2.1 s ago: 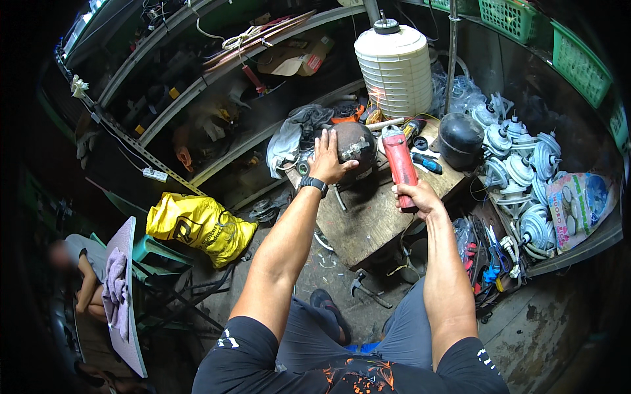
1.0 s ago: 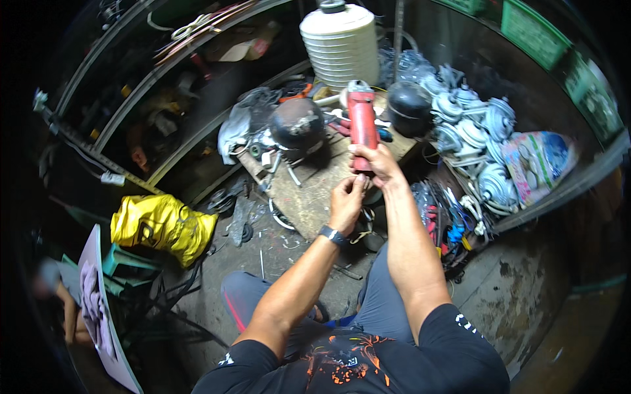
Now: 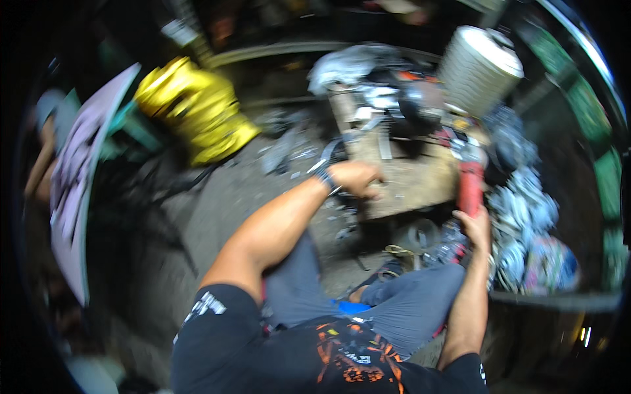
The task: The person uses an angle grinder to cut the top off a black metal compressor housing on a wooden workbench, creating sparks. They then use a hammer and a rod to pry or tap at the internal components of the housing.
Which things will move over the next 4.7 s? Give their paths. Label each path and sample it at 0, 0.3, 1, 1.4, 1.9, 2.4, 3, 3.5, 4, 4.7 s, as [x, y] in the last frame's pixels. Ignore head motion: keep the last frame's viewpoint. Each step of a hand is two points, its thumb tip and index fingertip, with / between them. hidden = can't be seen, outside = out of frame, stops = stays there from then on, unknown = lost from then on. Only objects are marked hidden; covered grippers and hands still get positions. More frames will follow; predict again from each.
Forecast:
red angle grinder: [470, 179] [476, 184] [473, 187] [468, 192] [462, 199] [460, 200] [460, 201] [464, 197] [451, 181] [454, 187]
left hand: [378, 197]/[380, 181] [262, 174]/[256, 165] [228, 234]/[216, 231] [265, 152]/[261, 144] [347, 172]/[348, 157] [352, 163]/[350, 147] [351, 164]/[349, 148] [348, 167]/[347, 152] [340, 169]/[338, 154] [327, 166]/[329, 154]
right hand: [457, 213]/[465, 213] [464, 206]/[468, 200] [459, 206]/[462, 202] [456, 219]/[465, 211] [452, 225]/[458, 219] [453, 226]/[458, 218] [452, 227]/[457, 219] [455, 222]/[457, 211] [441, 203]/[443, 195] [458, 221]/[463, 221]

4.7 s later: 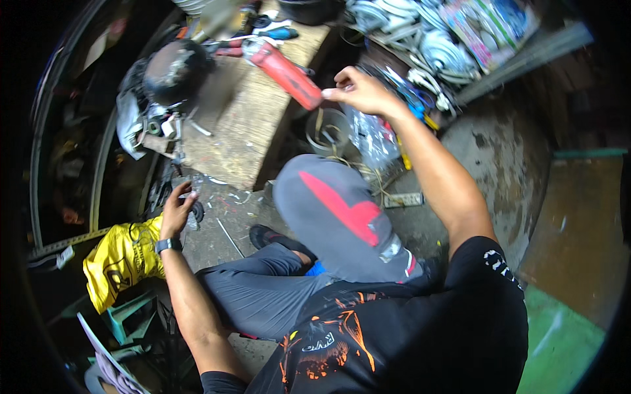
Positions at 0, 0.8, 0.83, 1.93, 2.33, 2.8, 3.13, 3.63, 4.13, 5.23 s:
claw hammer: [296, 198] [296, 198] [296, 198] [294, 197] [305, 195] [298, 218] [308, 230] [297, 215] [295, 218] [290, 199]
long screwdriver with black and yellow handle: [236, 246] [236, 246] [236, 246] [214, 262] [215, 189] [251, 168] [246, 171] [241, 164] [243, 175] [267, 206]
left hand: [196, 194]/[190, 182] [178, 227]/[171, 218] [189, 236]/[184, 230] [232, 265]/[225, 262] [225, 207]/[219, 200] [264, 185]/[253, 180] [257, 190]/[244, 182] [253, 184]/[242, 174] [256, 195]/[252, 184] [283, 228]/[263, 204]
right hand: [327, 93]/[340, 81] [399, 187]/[408, 187] [400, 186]/[409, 187] [319, 200]/[320, 195] [311, 197]/[310, 192] [320, 207]/[318, 205] [322, 211]/[324, 205] [334, 203]/[329, 187] [324, 196]/[317, 182] [328, 283]/[321, 282]

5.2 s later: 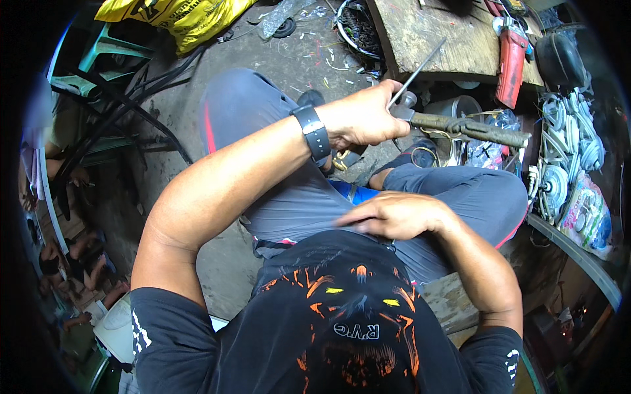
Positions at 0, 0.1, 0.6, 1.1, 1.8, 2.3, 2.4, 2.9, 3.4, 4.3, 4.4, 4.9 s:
claw hammer: [444, 123] [446, 124] [441, 130] [444, 129] [440, 130] [381, 187] [384, 200] [375, 163] [403, 125] [393, 178] [414, 126] [418, 126]
long screwdriver with black and yellow handle: [396, 97] [391, 98] [406, 77] [408, 35] [408, 37] [408, 40] [409, 39] [410, 39] [410, 37] [415, 34] [413, 32] [404, 24]
left hand: [401, 130]/[398, 92] [395, 130]/[396, 91] [412, 112]/[404, 68] [408, 48]/[403, 29] [414, 52]/[407, 26] [417, 54]/[407, 30] [417, 53]/[409, 30] [414, 49]/[414, 34] [414, 48]/[418, 34] [421, 34]/[428, 31] [418, 35]/[425, 32] [408, 24]/[414, 29]
right hand: [379, 215]/[365, 206] [376, 214]/[348, 196] [452, 166]/[466, 154] [455, 161]/[467, 148] [448, 166]/[465, 153] [410, 199]/[420, 183] [412, 190]/[421, 176] [401, 183]/[403, 168] [403, 169]/[404, 152] [420, 188]/[411, 163] [423, 164]/[416, 142] [428, 144]/[426, 124]

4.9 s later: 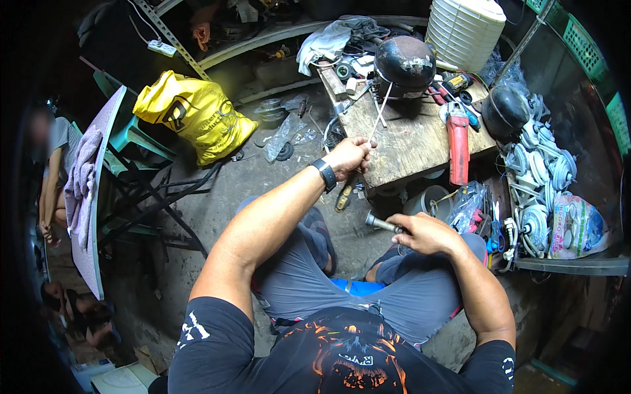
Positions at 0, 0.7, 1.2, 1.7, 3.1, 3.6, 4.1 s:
claw hammer: [386, 226] [362, 251] stops
long screwdriver with black and yellow handle: [368, 146] [366, 149] [378, 149] [389, 160] [400, 160] [398, 128] [405, 128]
left hand: [370, 145]/[376, 148] [369, 147]/[375, 156] [386, 149]/[389, 167] [397, 166]/[394, 170] [405, 168]/[380, 170] [406, 62]/[392, 42] [423, 61]/[401, 34]
right hand: [394, 238]/[392, 223] [361, 230]/[360, 223] [349, 208]/[351, 206] [369, 203]/[370, 192] [377, 187]/[379, 194] [370, 132]/[369, 143] [382, 139]/[380, 146]

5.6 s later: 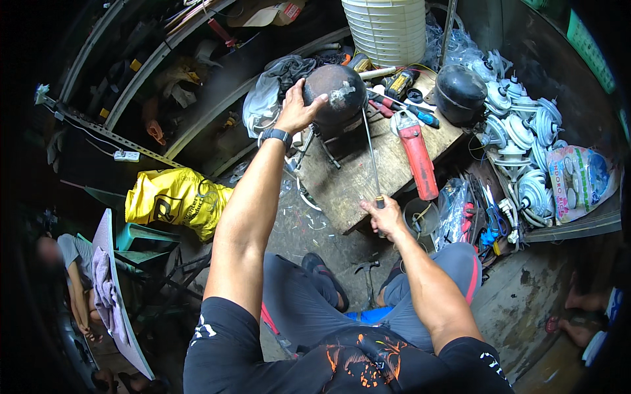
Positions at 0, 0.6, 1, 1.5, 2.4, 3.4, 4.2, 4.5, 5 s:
long screwdriver with black and yellow handle: [376, 177] [395, 150] [395, 128] [388, 151] [398, 125] [355, 135] [352, 162] [344, 165] [351, 156]
black domed compressor housing top: [334, 94] [333, 89] [331, 90] [332, 91] [325, 90] [313, 88] [315, 90] [314, 90] [316, 96]
left hand: [327, 98]/[300, 79] [341, 102]/[300, 73] [337, 104]/[295, 78] [345, 105]/[313, 62] [332, 106]/[300, 67] [315, 105]/[287, 74] [316, 109]/[284, 77] [310, 109]/[280, 78] [297, 143]/[278, 133]
right hand: [361, 202]/[372, 207] [391, 182]/[403, 183] [405, 166]/[417, 167] [386, 185]/[395, 176] [407, 165]/[418, 160] [352, 176]/[367, 154] [345, 191]/[354, 178] [337, 191]/[343, 181] [345, 187]/[348, 186]

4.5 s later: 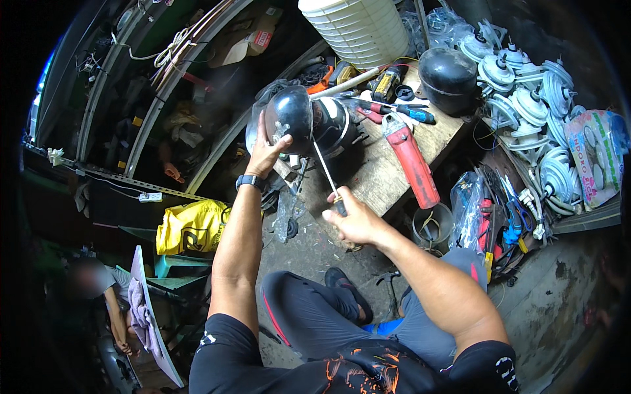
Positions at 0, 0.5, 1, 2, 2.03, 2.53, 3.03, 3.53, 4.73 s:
long screwdriver with black and yellow handle: [331, 185] [334, 176] [345, 182] [354, 176] [354, 176] [383, 237] [375, 239] [364, 247] [331, 222]
black domed compressor housing top: [289, 117] [292, 123] [292, 123] [292, 123] [292, 123] [292, 123] [292, 120] [314, 115] [309, 126]
left hand: [291, 136]/[262, 110] [290, 169]/[275, 161] [300, 168]/[281, 158] [330, 199]/[319, 181] [330, 202]/[320, 184] [319, 203]/[314, 193] [296, 124]/[268, 102] [355, 114]/[322, 80] [340, 223]/[346, 221]
right hand: [326, 214]/[335, 202] [330, 209]/[336, 207] [345, 205]/[350, 207] [351, 182]/[352, 186] [351, 181]/[352, 185] [373, 259]/[380, 253] [374, 268]/[381, 261] [365, 266]/[372, 257] [365, 257]/[372, 236]

